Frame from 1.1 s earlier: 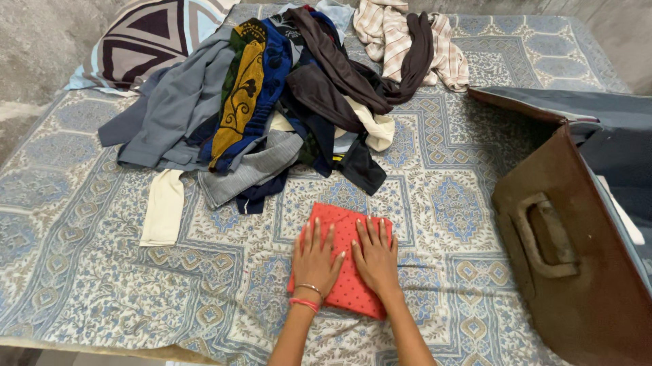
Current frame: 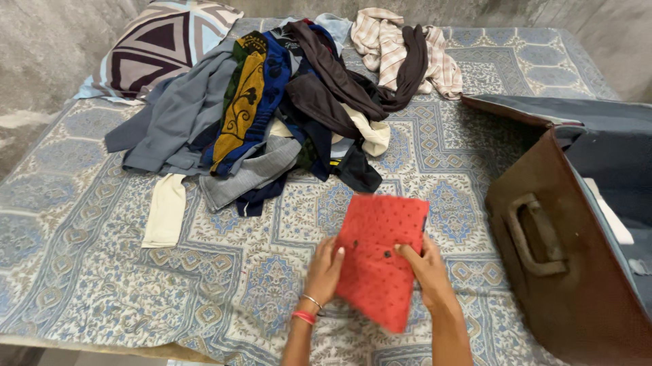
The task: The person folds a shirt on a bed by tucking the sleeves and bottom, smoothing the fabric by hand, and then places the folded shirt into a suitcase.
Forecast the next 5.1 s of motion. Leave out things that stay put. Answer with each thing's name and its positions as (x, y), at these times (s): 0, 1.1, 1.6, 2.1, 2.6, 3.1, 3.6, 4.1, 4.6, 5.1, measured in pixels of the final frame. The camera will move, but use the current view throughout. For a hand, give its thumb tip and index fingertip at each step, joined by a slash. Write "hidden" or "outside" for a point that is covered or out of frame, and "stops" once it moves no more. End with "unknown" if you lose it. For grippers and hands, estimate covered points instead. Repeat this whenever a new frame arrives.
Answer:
left hand: (339, 251)/(335, 238) (329, 265)/(323, 251) (371, 237)/(366, 230) (384, 249)/(382, 244) (368, 246)/(368, 242) (335, 234)/(334, 226) (344, 232)/(339, 224) (338, 233)/(332, 229) (368, 273)/(363, 264) (375, 275)/(369, 269)
right hand: (396, 247)/(398, 235) (402, 256)/(405, 253) (389, 239)/(388, 244) (402, 234)/(395, 239) (401, 237)/(400, 235) (404, 232)/(406, 223) (391, 233)/(398, 216) (408, 245)/(415, 230) (378, 259)/(374, 251) (381, 250)/(382, 247)

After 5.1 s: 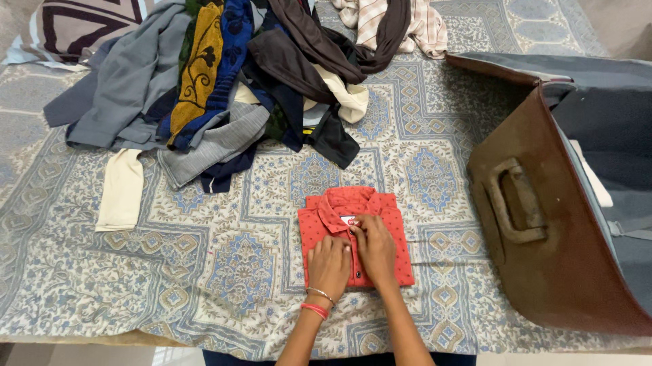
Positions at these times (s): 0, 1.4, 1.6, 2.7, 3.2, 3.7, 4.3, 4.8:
red patterned collared shirt: (354, 242) (353, 238) (352, 239) (356, 240) (373, 220) (574, 190) outside (598, 259)
left hand: (353, 251)/(346, 246) (312, 212)/(304, 206) (318, 219)/(301, 203) (331, 242)/(315, 233) (349, 219)/(343, 203) (518, 181)/(512, 164) (630, 210)/(596, 190) (565, 225)/(555, 227)
right hand: (358, 226)/(359, 223) (401, 216)/(402, 216) (398, 221)/(408, 212) (389, 237)/(397, 240) (410, 216)/(406, 212) (650, 193)/(638, 182) outside (622, 244)/(620, 232)

